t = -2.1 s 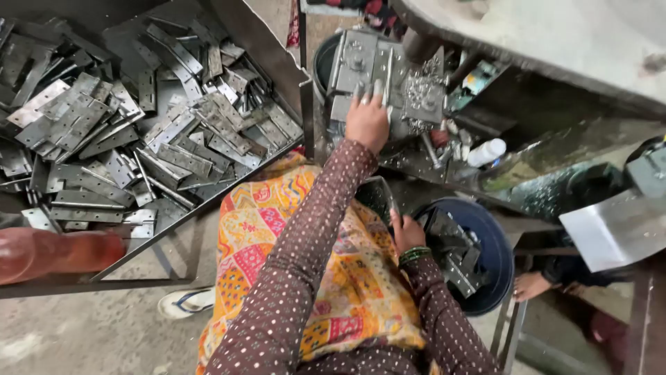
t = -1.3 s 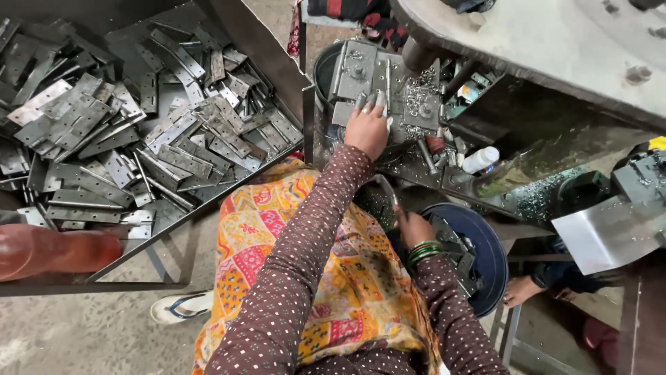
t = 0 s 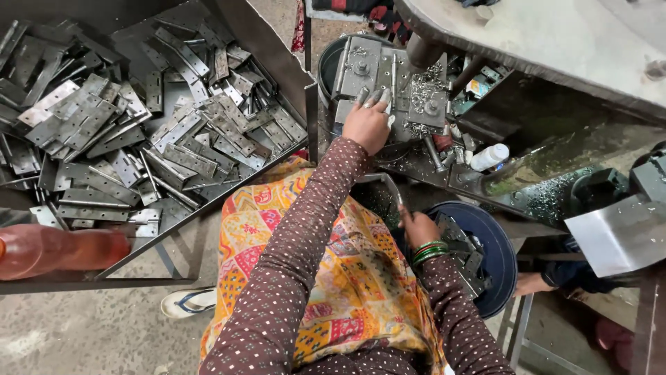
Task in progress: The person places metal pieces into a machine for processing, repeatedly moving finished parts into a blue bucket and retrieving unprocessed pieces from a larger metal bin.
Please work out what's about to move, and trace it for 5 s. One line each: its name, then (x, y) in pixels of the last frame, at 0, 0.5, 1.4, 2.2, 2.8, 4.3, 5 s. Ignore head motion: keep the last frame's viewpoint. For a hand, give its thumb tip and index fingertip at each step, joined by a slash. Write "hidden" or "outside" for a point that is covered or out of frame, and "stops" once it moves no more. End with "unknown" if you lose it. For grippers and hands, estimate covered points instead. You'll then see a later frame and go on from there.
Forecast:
steel hinge: (393, 82) (396, 79) (388, 62) (388, 62) (388, 62) (388, 62) hidden
steel hinge: hidden hidden (192, 123) (218, 109) (336, 101) (388, 104) (382, 95)
bent metal lever handle: (396, 195) (391, 199) (382, 185) (388, 183) (388, 188) (387, 203) (383, 203)
left hand: (387, 123)/(382, 126) (383, 121)/(379, 124) (290, 130)/(278, 119) (231, 143)/(214, 135) (332, 113)/(324, 96) (386, 139)/(380, 130) (377, 130)/(373, 126)
right hand: (402, 208)/(406, 231) (395, 215)/(399, 229) (393, 208)/(396, 227) (397, 205)/(397, 224) (395, 208)/(397, 226) (387, 220)/(394, 231) (390, 221)/(390, 232)

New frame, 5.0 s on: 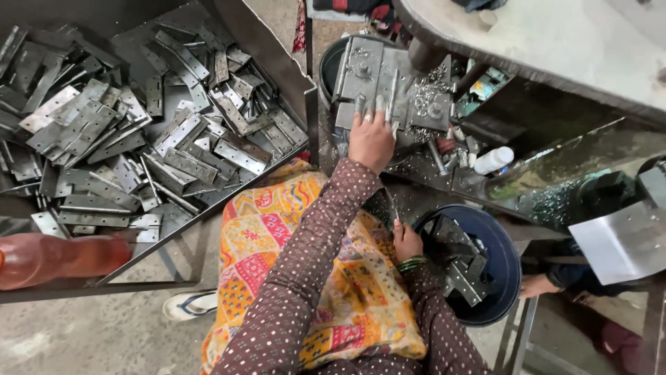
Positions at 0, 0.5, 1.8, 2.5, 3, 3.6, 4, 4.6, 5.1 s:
steel hinge: (392, 96) (398, 79) (408, 145) (369, 111) (401, 108) (396, 102) (397, 90) (394, 79) (397, 72)
bent metal lever handle: (391, 203) (393, 200) (406, 197) (403, 199) (404, 197) (399, 198) (397, 200) (388, 202) (396, 200)
left hand: (387, 131)/(382, 127) (391, 113)/(391, 103) (391, 174)/(394, 158) (383, 131)/(385, 109) (400, 145)/(391, 136) (387, 140)/(387, 126) (390, 124)/(386, 117) (385, 123)/(385, 116) (384, 114)/(383, 113)
right hand: (398, 222)/(399, 232) (396, 216)/(401, 223) (414, 210)/(421, 230) (412, 210)/(416, 231) (412, 210)/(416, 228) (407, 217)/(408, 223) (402, 220)/(405, 219) (395, 218)/(399, 219) (408, 217)/(405, 229)

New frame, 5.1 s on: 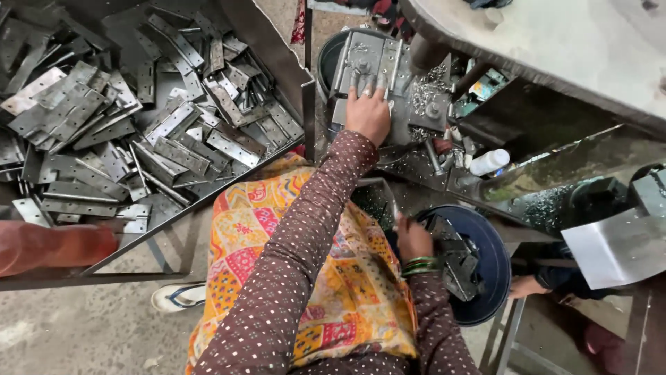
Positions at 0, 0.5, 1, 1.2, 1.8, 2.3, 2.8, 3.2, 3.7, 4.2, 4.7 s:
steel hinge: hidden hidden (179, 158) (193, 154) (229, 132) (392, 113) (395, 110) (395, 94) (394, 91) (397, 82) (395, 70)
left hand: (381, 111)/(381, 109) (343, 134)/(340, 121) (218, 161)/(201, 156) (225, 160)/(218, 158) (236, 146)/(232, 128) (387, 150)/(387, 135) (385, 150)/(382, 136) (390, 128)/(384, 126) (388, 125)/(386, 120) (387, 122)/(386, 121) (385, 109)/(383, 113)
right hand: (404, 215)/(400, 227) (402, 219)/(398, 231) (403, 212)/(399, 229) (405, 210)/(400, 228) (399, 211)/(395, 228) (399, 218)/(400, 231) (391, 223)/(396, 231) (406, 213)/(410, 225) (401, 216)/(403, 227) (392, 223)/(396, 230) (389, 227)/(394, 233)

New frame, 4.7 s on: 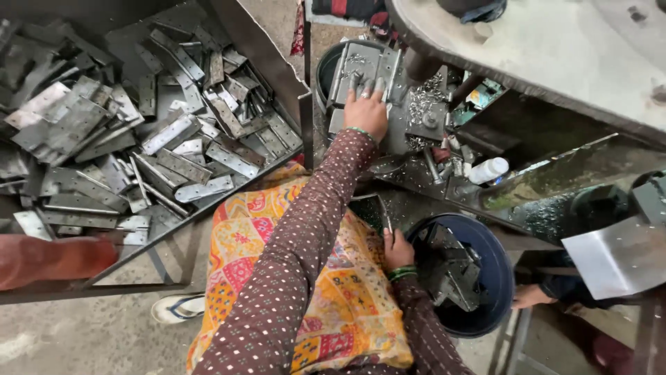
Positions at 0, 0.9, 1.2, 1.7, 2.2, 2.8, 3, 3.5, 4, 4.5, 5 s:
steel hinge: (392, 75) (379, 138) (364, 117) (359, 108) (386, 114) (389, 110) (387, 94) (384, 94) (394, 82) (393, 94) (396, 80)
bent metal lever handle: (383, 211) (396, 197) (393, 199) (395, 198) (394, 197) (387, 205) (393, 197) (385, 202) (394, 196) (391, 203) (396, 193)
left hand: (383, 113)/(381, 117) (397, 157)/(400, 142) (392, 119)/(396, 111) (383, 133)/(367, 119) (394, 144)/(380, 136) (385, 146)/(379, 135) (385, 132)/(380, 127) (381, 126)/(376, 127) (388, 127)/(386, 124) (388, 130)/(380, 129) (388, 122)/(386, 120)
right hand: (388, 230)/(393, 236) (404, 212)/(403, 224) (402, 213)/(400, 232) (403, 212)/(400, 232) (402, 212)/(400, 231) (391, 222)/(394, 231) (401, 216)/(402, 231) (393, 216)/(395, 227) (397, 214)/(398, 222) (396, 219)/(397, 229) (405, 211)/(406, 225)

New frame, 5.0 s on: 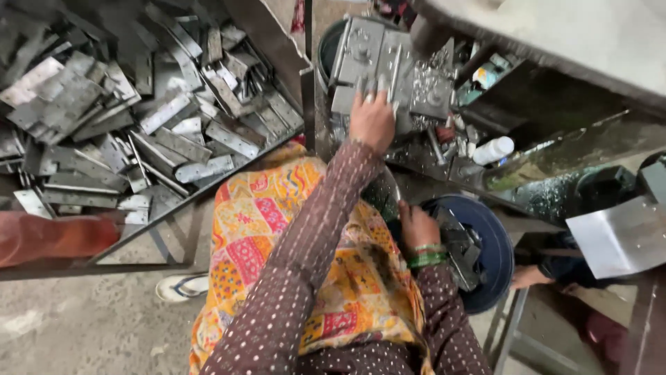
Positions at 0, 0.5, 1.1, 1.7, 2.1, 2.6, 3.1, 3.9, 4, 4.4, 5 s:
steel hinge: hidden hidden hidden (219, 104) (225, 113) (386, 113) (388, 103) (386, 90) (384, 93) (393, 74) (392, 60)
bent metal lever handle: (394, 187) (391, 201) (386, 198) (386, 186) (388, 188) (393, 200) (386, 200) (384, 200) (382, 202) (387, 198) (386, 199)
left hand: (386, 115)/(384, 113) (388, 129)/(385, 126) (380, 114)/(375, 97) (229, 117)/(224, 116) (215, 118)/(203, 105) (392, 153)/(397, 130) (381, 140)/(378, 132) (377, 122)/(372, 115) (376, 129)/(371, 123) (388, 108)/(386, 103) (383, 95)/(382, 96)
right hand: (403, 206)/(405, 220) (396, 218)/(397, 230) (389, 218)/(391, 221) (395, 209)/(393, 228) (397, 209)/(397, 230) (400, 213)/(403, 222) (388, 217)/(395, 227) (385, 220)/(392, 229) (384, 221)/(390, 232) (390, 218)/(394, 226) (390, 221)/(400, 231)

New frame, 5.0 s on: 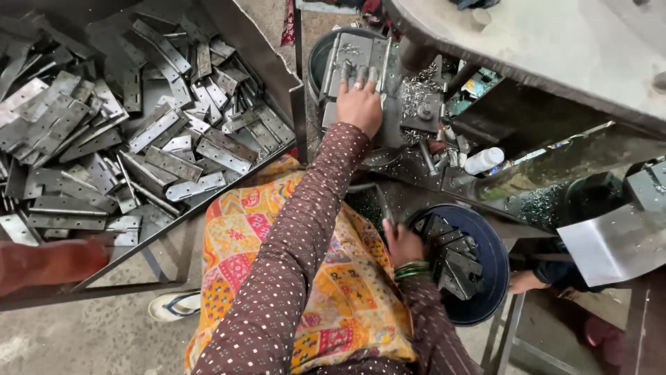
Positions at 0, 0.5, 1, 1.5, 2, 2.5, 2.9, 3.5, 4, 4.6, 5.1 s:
steel hinge: (383, 66) (381, 75) (375, 144) (353, 115) (386, 109) (381, 108) (381, 93) (380, 76) (386, 79) (381, 67) (381, 67)
left hand: (375, 100)/(374, 101) (373, 113)/(373, 114) (383, 162)/(387, 151) (371, 127)/(370, 113) (387, 142)/(379, 133) (375, 143)/(372, 131) (377, 127)/(371, 124) (377, 115)/(372, 115) (375, 127)/(373, 125) (343, 130)/(341, 117) (217, 135)/(221, 119)
right hand: (386, 224)/(397, 234) (398, 217)/(398, 234) (394, 213)/(399, 231) (393, 215)/(398, 236) (398, 213)/(401, 235) (388, 220)/(392, 236) (385, 223)/(390, 231) (387, 213)/(393, 228) (394, 219)/(405, 235) (381, 232)/(383, 219) (390, 215)/(392, 232)

